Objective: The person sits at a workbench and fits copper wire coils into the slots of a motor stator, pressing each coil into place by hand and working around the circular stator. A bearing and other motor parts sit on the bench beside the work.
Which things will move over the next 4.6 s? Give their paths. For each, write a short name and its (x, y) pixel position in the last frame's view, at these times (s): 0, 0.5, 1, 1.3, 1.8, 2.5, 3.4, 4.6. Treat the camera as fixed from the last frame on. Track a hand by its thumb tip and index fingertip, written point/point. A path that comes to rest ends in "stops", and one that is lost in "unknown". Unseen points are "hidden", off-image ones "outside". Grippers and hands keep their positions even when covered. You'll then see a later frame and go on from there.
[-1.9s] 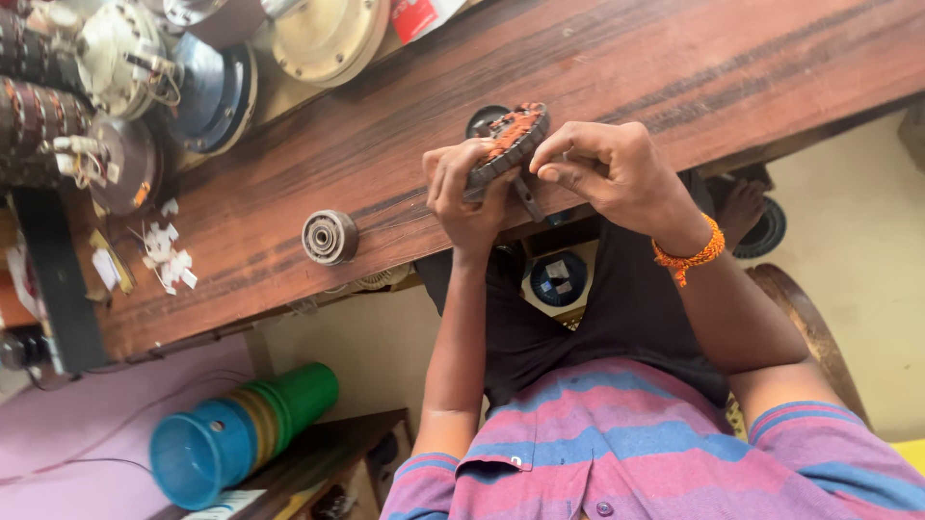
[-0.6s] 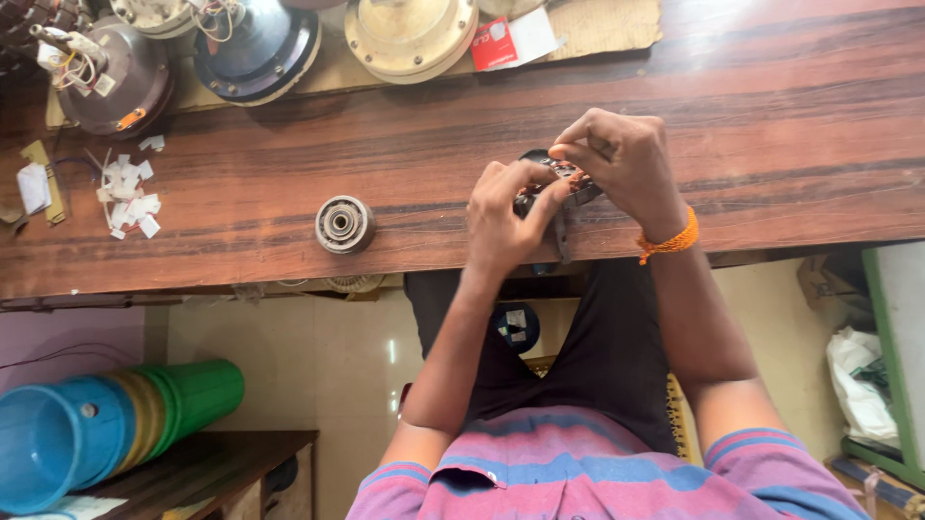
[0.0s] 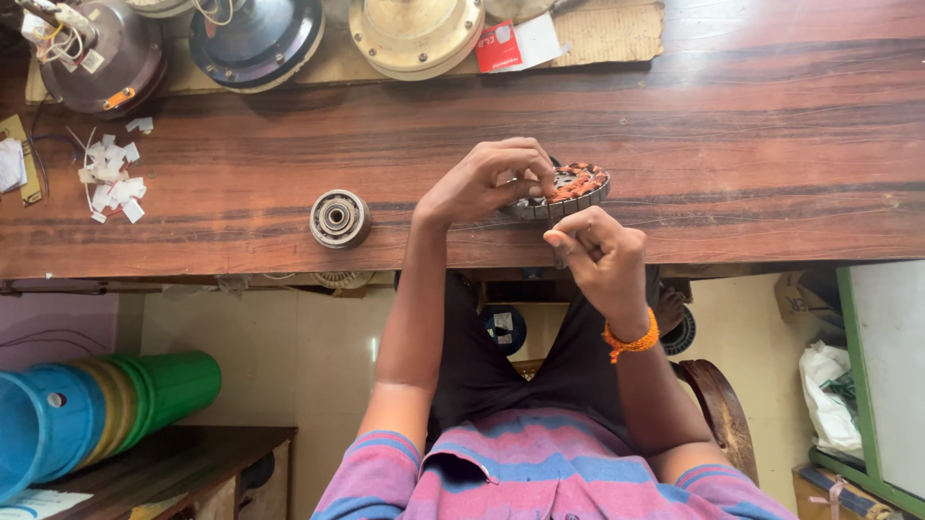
motor stator with copper coils: (558, 189) (559, 187) (562, 192) (561, 191) (561, 189) (564, 176) (573, 179) (578, 183)
left hand: (543, 195)/(548, 187) (545, 198)/(557, 184) (580, 218)/(570, 183) (574, 218)/(564, 185) (580, 215)/(567, 180) (570, 164)/(581, 156) (607, 199)/(588, 166) (607, 199)/(590, 170)
right hand: (551, 232)/(563, 236) (556, 242)/(562, 251) (600, 234)/(601, 231) (598, 204)/(601, 201) (578, 170)/(582, 166) (580, 167)/(593, 171) (630, 199)/(630, 207) (607, 157)/(613, 158)

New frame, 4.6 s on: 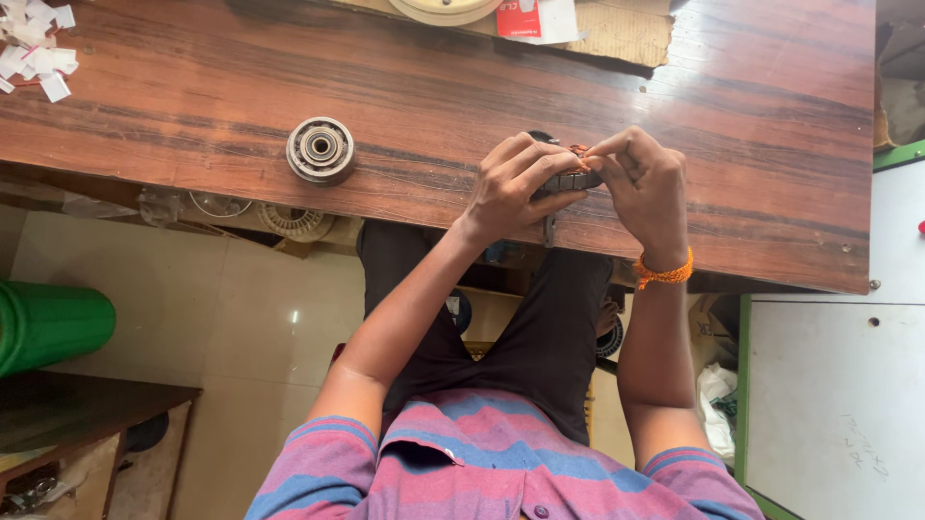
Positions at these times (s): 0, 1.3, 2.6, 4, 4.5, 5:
left hand: (586, 194)/(578, 161) (588, 160)/(586, 138) (562, 182)/(561, 160) (565, 200)/(565, 165) (578, 164)/(573, 135) (549, 169)/(553, 160)
right hand: (593, 153)/(598, 156) (591, 137)/(603, 136) (552, 231)/(558, 241) (581, 140)/(585, 135) (581, 133)/(587, 129) (562, 200)/(567, 206)

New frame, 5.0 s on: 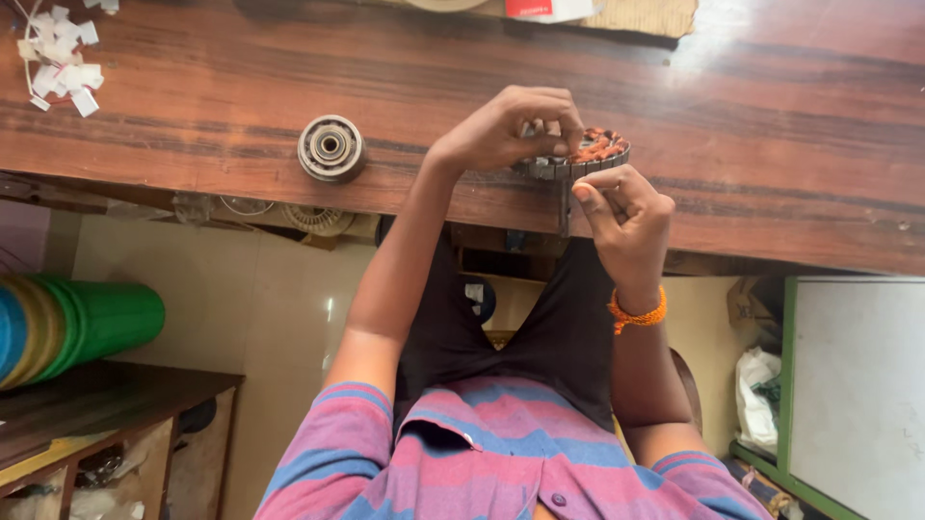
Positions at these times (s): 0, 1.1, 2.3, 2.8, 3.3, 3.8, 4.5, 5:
left hand: (567, 153)/(570, 143) (606, 187)/(591, 155) (592, 148)/(592, 142) (572, 160)/(574, 153) (570, 167)/(573, 157) (593, 185)/(584, 155) (588, 169)/(579, 146) (575, 161)/(589, 147)
right hand: (581, 185)/(586, 191) (625, 184)/(628, 181) (597, 122)/(615, 124) (563, 212)/(571, 224) (601, 192)/(604, 210) (614, 183)/(618, 185) (581, 149)/(595, 149) (593, 140)/(615, 149)

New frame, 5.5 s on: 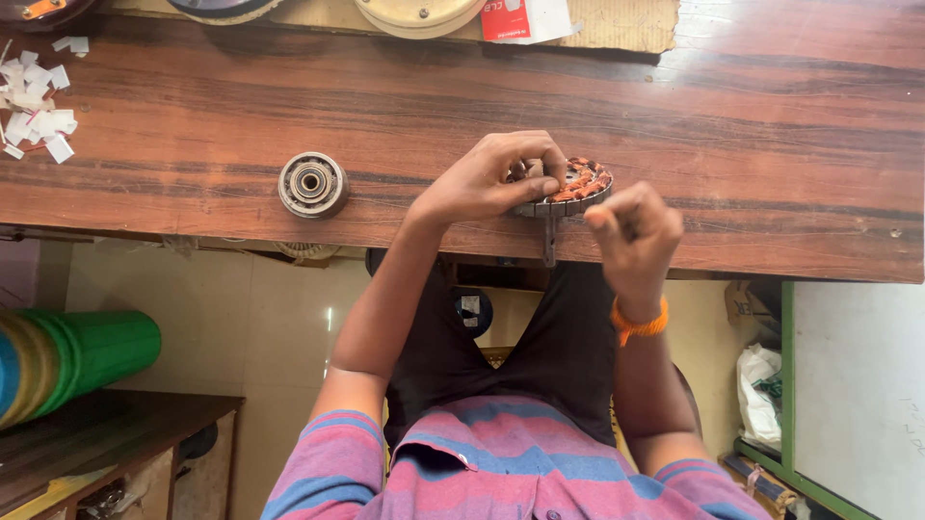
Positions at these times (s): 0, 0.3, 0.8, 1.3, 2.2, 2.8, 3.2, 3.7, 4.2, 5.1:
motor stator with copper coils: (559, 186) (555, 195) (553, 194) (550, 195) (545, 181) (552, 177) (555, 181) (558, 179) (557, 178) (570, 170)
left hand: (560, 186)/(559, 177) (542, 199)/(551, 191) (545, 199)/(555, 193) (540, 202)/(546, 191) (542, 209)/(556, 168) (549, 211)/(554, 161) (555, 208)/(553, 175) (561, 207)/(561, 171) (566, 205)/(559, 168) (580, 161)/(564, 147)
right hand: (592, 209)/(606, 219) (538, 243)/(548, 251) (543, 237)/(542, 232) (562, 232)/(558, 224) (564, 202)/(564, 196) (571, 202)/(573, 192) (585, 222)/(580, 221) (587, 190)/(588, 187) (573, 180)/(575, 177) (584, 126)/(596, 132)

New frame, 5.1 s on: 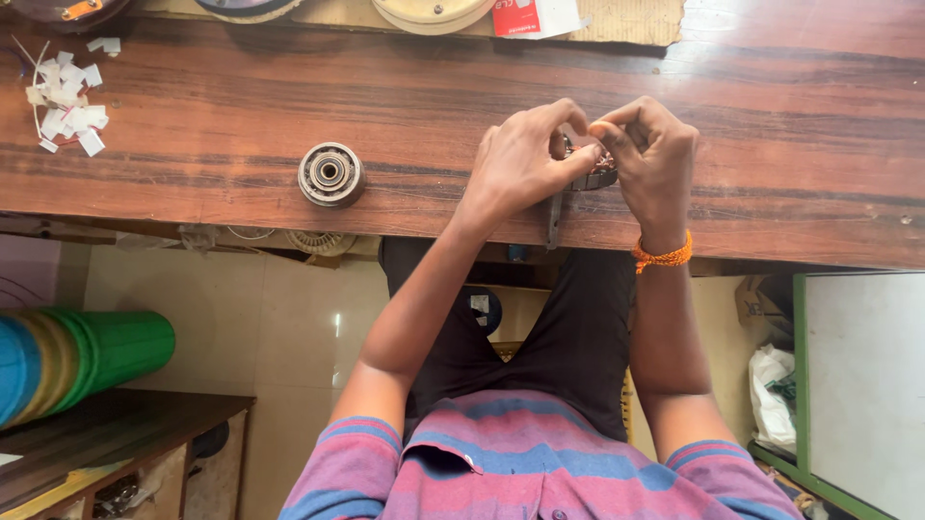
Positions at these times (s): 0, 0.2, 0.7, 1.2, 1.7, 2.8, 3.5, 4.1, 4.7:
left hand: (589, 153)/(573, 141) (591, 144)/(590, 140) (562, 164)/(568, 157) (579, 212)/(582, 166) (588, 199)/(576, 162) (598, 194)/(581, 152) (554, 155)/(570, 152) (562, 169)/(568, 162) (612, 188)/(594, 159)
right hand: (592, 120)/(605, 126) (593, 128)/(608, 139) (549, 211)/(555, 220) (589, 203)/(589, 195) (604, 178)/(603, 175) (592, 130)/(602, 131) (561, 198)/(570, 208) (600, 184)/(606, 200) (630, 175)/(637, 177)

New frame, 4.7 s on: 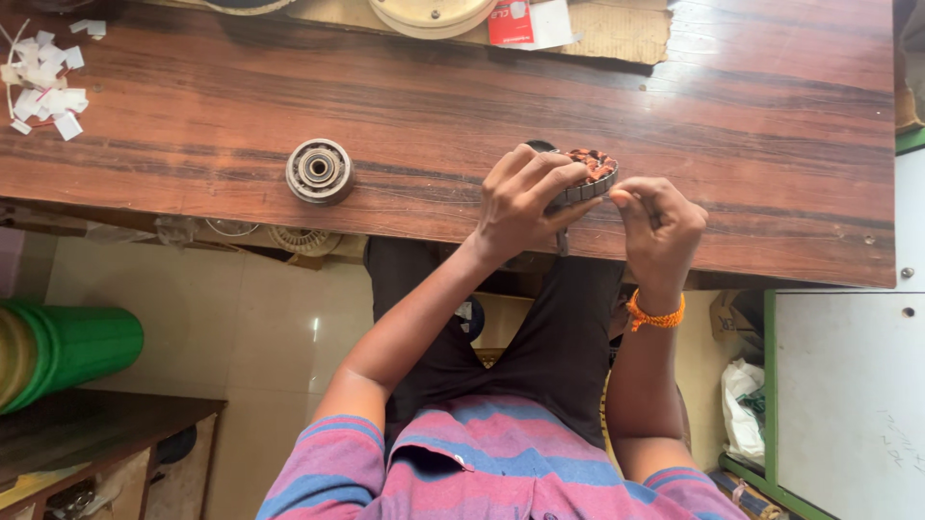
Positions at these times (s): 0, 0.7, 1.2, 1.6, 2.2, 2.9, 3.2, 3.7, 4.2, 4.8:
motor stator with copper coils: (572, 178) (564, 183) (563, 177) (558, 179) (558, 182) (556, 175) (548, 167) (559, 160) (560, 166) (560, 171)
left hand: (598, 199)/(581, 169) (587, 219)/(574, 177) (568, 166)/(569, 159) (551, 184)/(560, 174) (553, 210)/(558, 181) (554, 199)/(573, 159) (542, 189)/(562, 151) (564, 181)/(572, 146) (564, 189)/(561, 154) (560, 197)/(560, 163)
right hand: (615, 187)/(621, 189) (582, 149)/(592, 153) (592, 169)/(602, 175) (544, 225)/(550, 235) (579, 202)/(586, 214) (588, 188)/(590, 198) (588, 184)/(591, 194) (592, 200)/(571, 203) (579, 210)/(575, 208) (578, 173)/(580, 170)

